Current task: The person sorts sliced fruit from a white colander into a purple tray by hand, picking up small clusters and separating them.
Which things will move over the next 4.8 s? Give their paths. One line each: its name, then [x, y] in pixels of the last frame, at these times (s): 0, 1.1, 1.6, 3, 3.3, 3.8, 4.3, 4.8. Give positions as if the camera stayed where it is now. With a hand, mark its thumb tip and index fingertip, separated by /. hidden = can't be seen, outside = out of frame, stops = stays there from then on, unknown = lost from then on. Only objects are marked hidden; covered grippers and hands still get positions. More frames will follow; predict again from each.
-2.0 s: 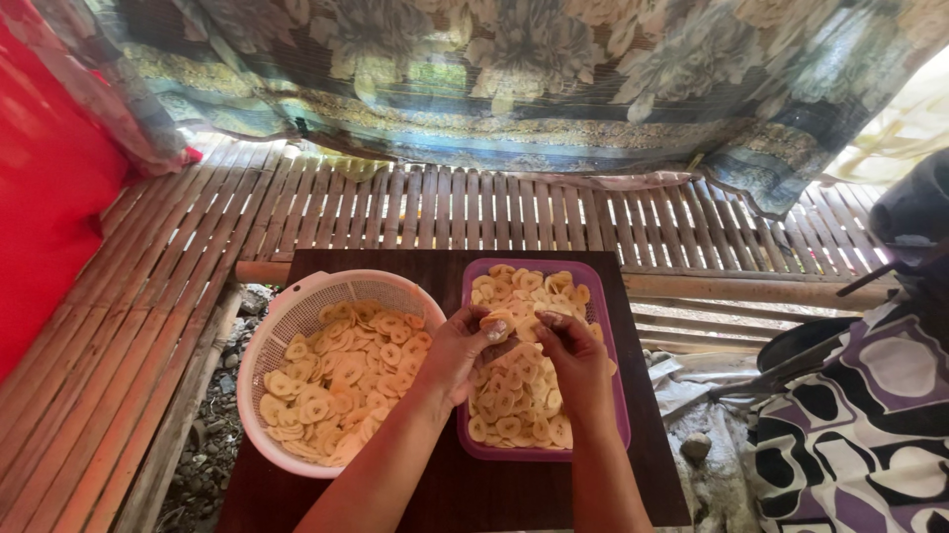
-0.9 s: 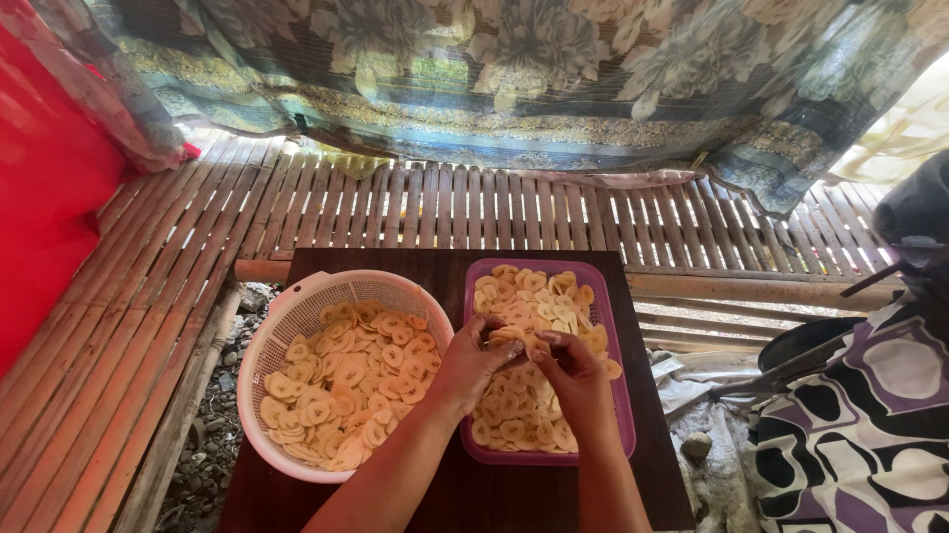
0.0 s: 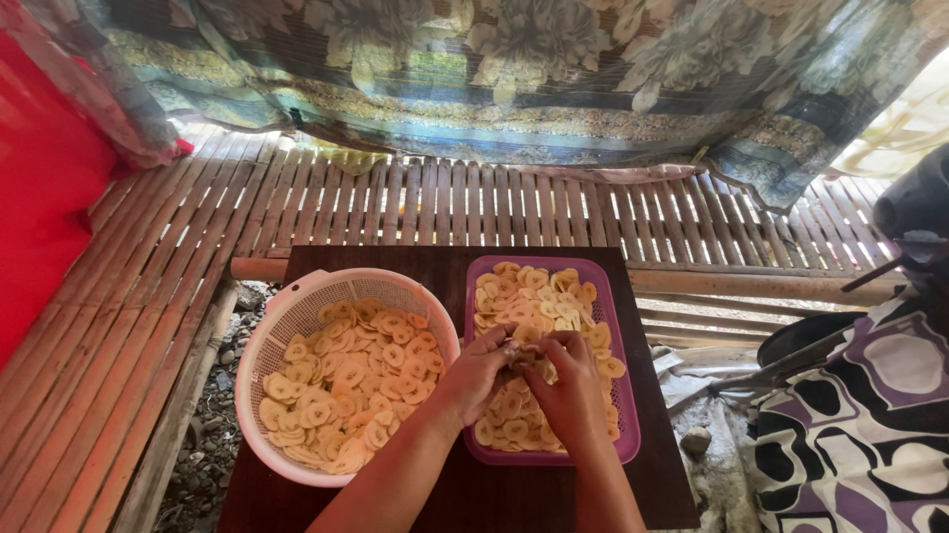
small bunch of banana slices: [523, 342] [522, 338] [536, 362] hidden hidden hidden hidden hidden
handful of banana slices: hidden hidden hidden [415, 365] [422, 364] [384, 340] [489, 340] [534, 358]
left hand: [512, 340]/[526, 328] [510, 336]/[524, 329] [525, 348]/[540, 355] [424, 380]/[410, 337] [432, 379]/[414, 343] [393, 346]/[375, 320] [493, 346]/[488, 316] [538, 373]/[533, 336]
right hand: [524, 368]/[535, 345] [557, 363]/[560, 335] [546, 374]/[554, 366] [558, 336]/[558, 326] [549, 341]/[547, 333] [534, 351]/[530, 344] [513, 327]/[512, 317] [570, 326]/[567, 316]

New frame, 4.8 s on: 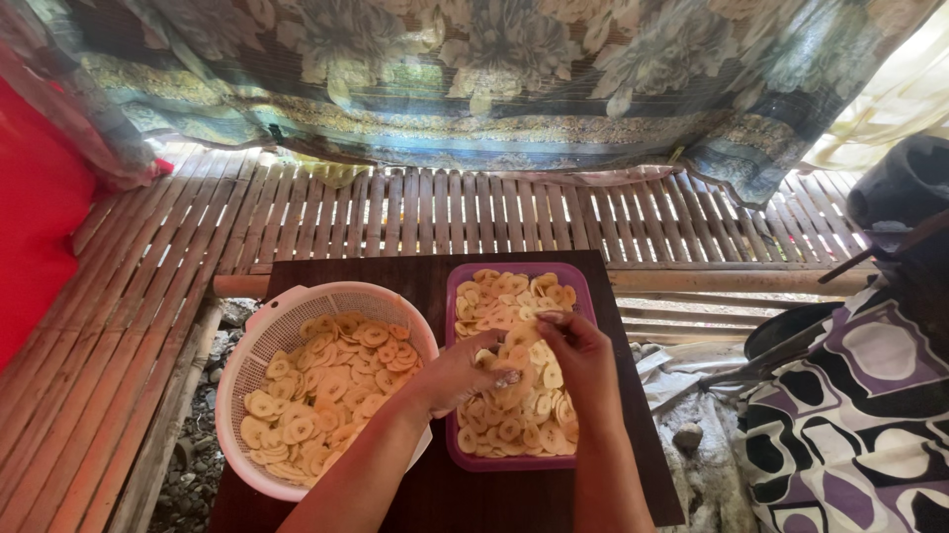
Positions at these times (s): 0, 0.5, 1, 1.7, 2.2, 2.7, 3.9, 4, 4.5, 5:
left hand: [514, 374]/[509, 338] [507, 373]/[516, 341] [508, 373]/[521, 349] [513, 377]/[523, 348] [517, 381]/[519, 348] [508, 377]/[518, 333] [495, 344]/[505, 327] [488, 330]/[501, 320] [491, 347]/[499, 317] [499, 357]/[508, 324]
right hand: [543, 326]/[540, 317] [565, 327]/[561, 319] [572, 330]/[569, 323] [545, 341]/[546, 331] [527, 361]/[532, 347] [553, 352]/[556, 344] [574, 337]/[566, 338] [558, 345]/[563, 342] [513, 361]/[514, 347] [510, 359]/[513, 332]

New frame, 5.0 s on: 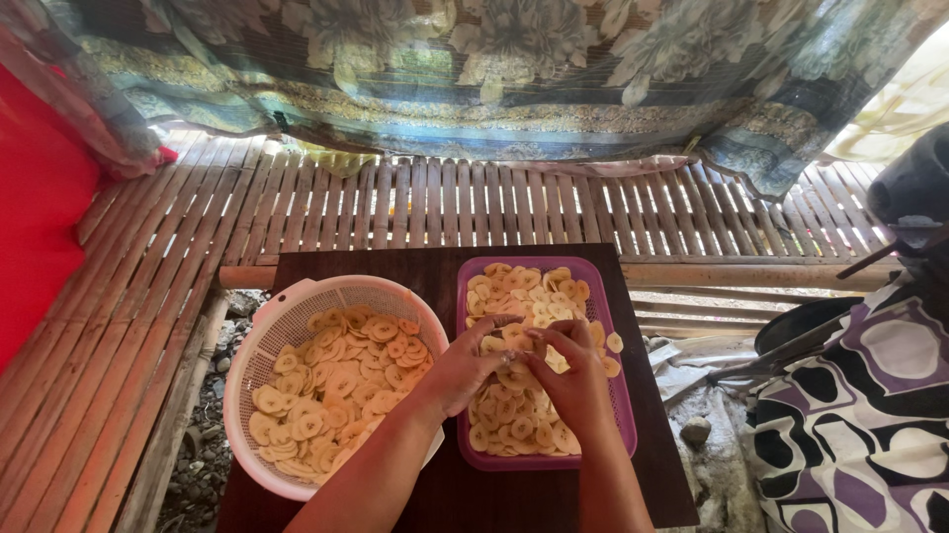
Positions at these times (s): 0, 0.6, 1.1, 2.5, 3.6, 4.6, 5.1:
handful of banana slices: [512, 346] [504, 336] [495, 328] [509, 345] stops
left hand: [512, 354]/[521, 322] [498, 335]/[503, 311] [483, 323]/[488, 300] [505, 347]/[517, 322] [507, 348]/[511, 314] [511, 377]/[502, 301] [515, 381]/[496, 301]
right hand: [523, 357]/[527, 330] [519, 374]/[516, 355] [487, 435]/[475, 422] [523, 374]/[520, 352] [565, 332]/[561, 330] [509, 350]/[514, 336] [507, 349]/[516, 340]

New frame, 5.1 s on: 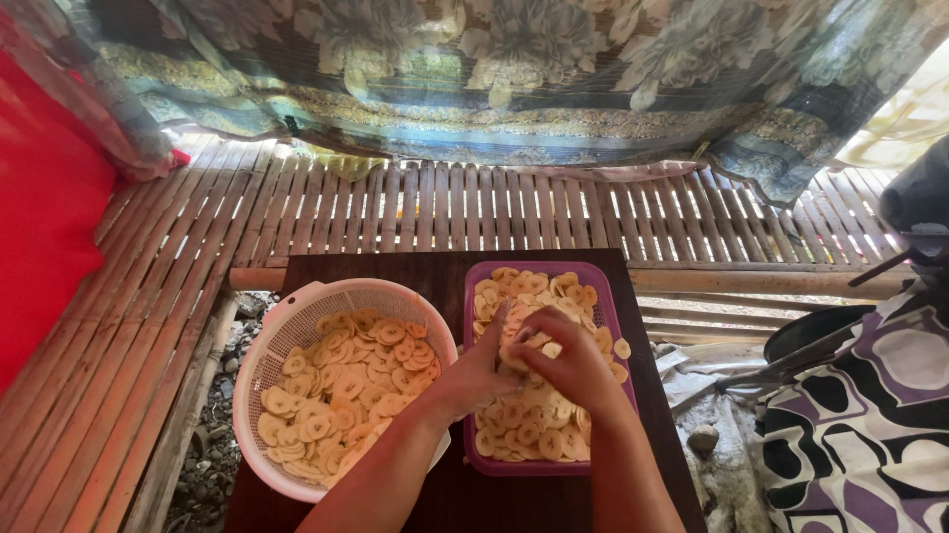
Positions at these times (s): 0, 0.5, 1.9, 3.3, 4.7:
left hand: [520, 383]/[501, 302] [517, 359]/[531, 335] [495, 323]/[505, 316] [506, 335]/[509, 319] [510, 348]/[518, 326]
right hand: [512, 350]/[522, 342] [566, 305]/[569, 305] [515, 343]/[529, 324] [523, 354]/[534, 347] [579, 326]/[579, 310]

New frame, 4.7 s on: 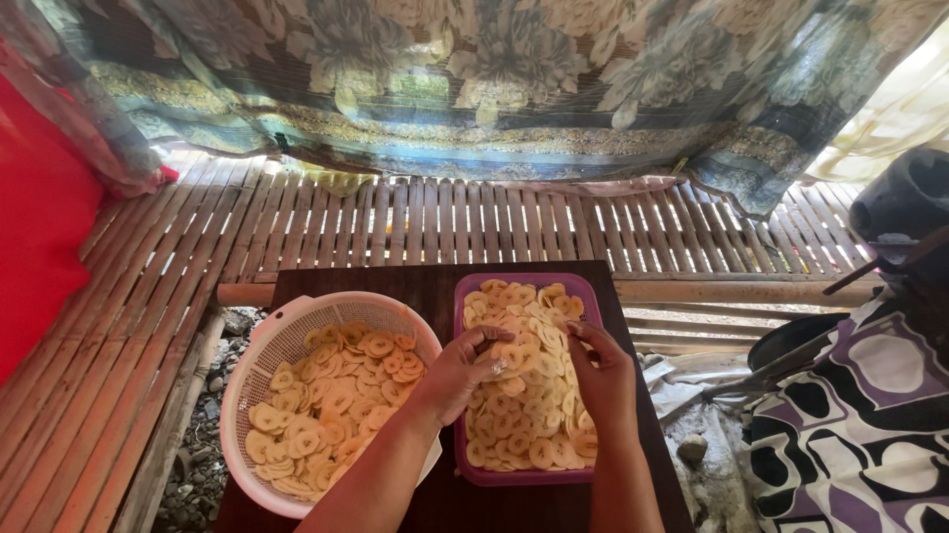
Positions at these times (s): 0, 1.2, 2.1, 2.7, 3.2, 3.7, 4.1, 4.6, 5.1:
handful of banana slices: [510, 361] [517, 354] [514, 366] [498, 343] [509, 362] [513, 371] [514, 374] [517, 377] [510, 364]
left hand: [504, 360]/[512, 339] [511, 361]/[513, 331] [516, 376]/[522, 343] [489, 342]/[492, 319] [507, 365]/[513, 332] [501, 374]/[511, 325] [503, 390]/[518, 328] [498, 387]/[511, 324] [499, 371]/[506, 317]
right hand: [571, 337]/[571, 322] [540, 355]/[541, 335] [552, 352]/[552, 344] [614, 356]/[617, 344] [540, 385]/[525, 363] [554, 384]/[556, 364] [516, 386]/[523, 357] [550, 386]/[549, 379] [523, 389]/[534, 367]

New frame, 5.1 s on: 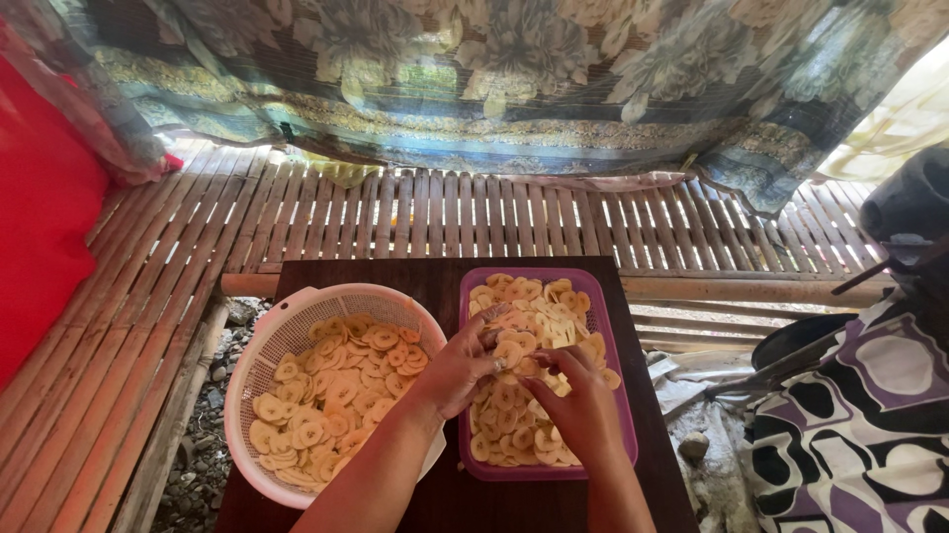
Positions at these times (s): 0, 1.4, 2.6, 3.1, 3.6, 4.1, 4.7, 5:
left hand: [503, 362]/[511, 308] [510, 372]/[515, 305] [508, 362]/[516, 303] [516, 352]/[522, 316] [516, 351]/[526, 330] [508, 346]/[512, 340] [518, 357]/[517, 358] [513, 354]/[515, 356]
right hand: [527, 381]/[539, 358] [522, 367]/[530, 345] [524, 367]/[538, 359] [545, 363]/[551, 346] [549, 366]/[555, 364] [571, 378]/[565, 375] [533, 371]/[543, 362] [540, 385]/[549, 378]

